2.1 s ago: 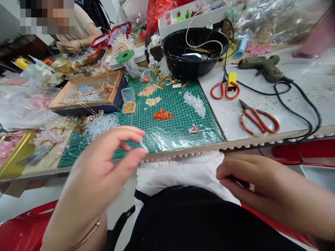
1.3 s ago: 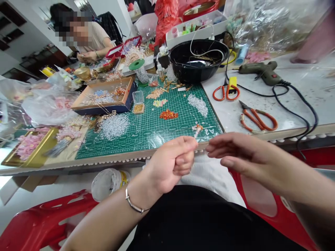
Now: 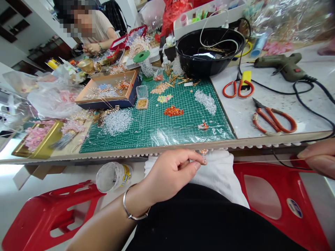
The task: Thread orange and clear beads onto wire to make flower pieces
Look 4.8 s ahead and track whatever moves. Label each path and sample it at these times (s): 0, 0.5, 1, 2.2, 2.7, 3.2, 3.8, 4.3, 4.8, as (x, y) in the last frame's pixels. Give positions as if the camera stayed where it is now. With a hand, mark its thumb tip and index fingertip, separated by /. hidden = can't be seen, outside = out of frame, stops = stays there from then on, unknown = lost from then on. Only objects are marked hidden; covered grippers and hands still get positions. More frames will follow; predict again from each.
thin wire with orange and clear beads: (204, 153) (196, 148) (208, 152) (174, 159) (189, 155) (199, 153) (199, 155) (200, 154) (195, 150)
left hand: (199, 163)/(205, 166) (196, 156)/(195, 156) (204, 162)/(202, 167) (164, 171)/(169, 168) unknown

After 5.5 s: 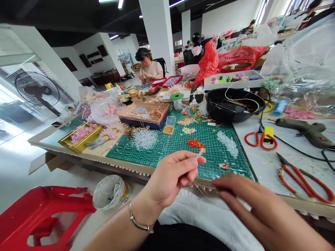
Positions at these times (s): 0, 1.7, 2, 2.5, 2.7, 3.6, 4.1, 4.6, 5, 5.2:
thin wire with orange and clear beads: (202, 152) (238, 193) (243, 194) (254, 198) (248, 192) (241, 192) (247, 195) (218, 189) (226, 194) (216, 188)
left hand: (200, 160)/(204, 164) (205, 177)/(203, 185) (179, 142)/(178, 148) (180, 143)/(182, 144) (204, 160)/(207, 159) (229, 184)/(230, 192) (236, 197)/(243, 193) (209, 189)/(216, 190) (215, 192)/(220, 194) (218, 190)/(217, 187)
right hand: (220, 192)/(211, 186) (241, 198)/(245, 206) unknown

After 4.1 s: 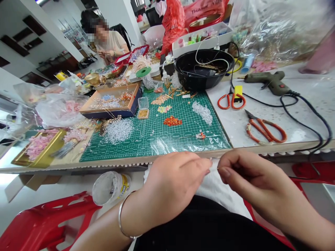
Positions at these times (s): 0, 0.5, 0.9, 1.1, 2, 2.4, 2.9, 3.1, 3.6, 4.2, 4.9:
thin wire with orange and clear beads: (215, 164) (190, 165) (199, 166) (190, 163) (204, 163) (206, 169) (202, 174) (198, 170) (223, 160) (198, 173) (197, 170)
left hand: (204, 170)/(211, 164) (181, 169)/(189, 166) (189, 168)/(194, 169) (191, 166)/(190, 163) (205, 162)/(204, 164) (209, 169)/(205, 166) (202, 170)/(202, 176) (193, 166)/(193, 171) (148, 152)/(148, 156) (166, 149)/(170, 150) (151, 133)/(154, 135)
right hand: (220, 166)/(223, 177) (242, 179)/(232, 160) (209, 172)/(212, 178) (221, 167)/(222, 173) (216, 167)/(217, 177) (214, 170)/(214, 179) (204, 175)/(206, 177) (212, 172)/(211, 174) (232, 172)/(224, 165) (198, 174)/(201, 181) (197, 170)/(199, 174)

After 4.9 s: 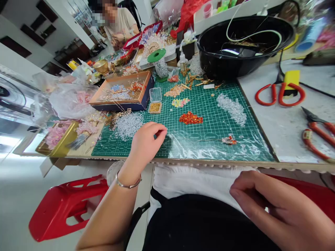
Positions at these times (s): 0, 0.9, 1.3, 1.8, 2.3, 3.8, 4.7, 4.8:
thin wire with orange and clear beads: (230, 192) (255, 206) (250, 206) (248, 206) (246, 204) (233, 204) (247, 213) (251, 211)
left hand: (166, 134)/(169, 135) (244, 199)/(236, 192) (247, 204)/(235, 194) (242, 201)/(233, 193) (242, 202)/(232, 194) (166, 129)/(168, 130) (222, 193)/(216, 186) (234, 201)/(227, 191)
right hand: (231, 193)/(234, 199) (269, 217)/(264, 220) (265, 217)/(260, 219) (264, 215)/(259, 218) (260, 214)/(254, 218) (236, 205)/(234, 209) (256, 215)/(257, 227) (260, 217)/(261, 226)

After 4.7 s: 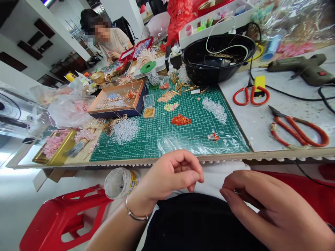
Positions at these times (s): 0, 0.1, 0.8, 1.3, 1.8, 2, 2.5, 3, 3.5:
thin wire with orange and clear beads: (219, 190) (222, 187) (221, 181) (221, 181) (210, 176) (209, 180) (216, 183) (217, 186) (230, 186)
left hand: (200, 175)/(196, 171) (208, 180)/(204, 174) (214, 173)/(207, 173) (215, 173)/(209, 173) (213, 176)/(212, 171) (203, 167)/(202, 168) (157, 126)/(159, 129) (158, 127)/(162, 129) (221, 180)/(214, 173)
right hand: (225, 189)/(227, 199) (227, 190)/(229, 197) (230, 187)/(230, 193) (229, 185)/(230, 193) (217, 179)/(210, 178) (216, 181)/(215, 187) (222, 183)/(222, 187) (223, 186)/(224, 193) (237, 186)/(236, 193)

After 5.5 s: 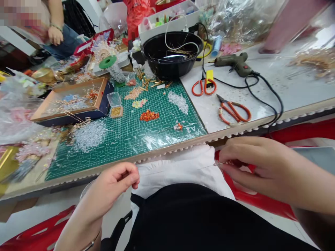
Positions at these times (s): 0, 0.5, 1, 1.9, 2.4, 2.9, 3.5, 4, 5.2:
thin wire with orange and clear beads: (218, 164) (201, 170) (165, 132) (172, 139) (175, 150) (177, 145) (202, 137) (197, 137) (189, 152)
left hand: (138, 173)/(137, 181) (198, 175)/(192, 179) (163, 141)/(164, 148) (175, 150)/(174, 154) (180, 157)/(175, 163) (182, 154)/(178, 159) (173, 120)/(177, 126) (180, 106)/(178, 110) (185, 141)/(182, 148)

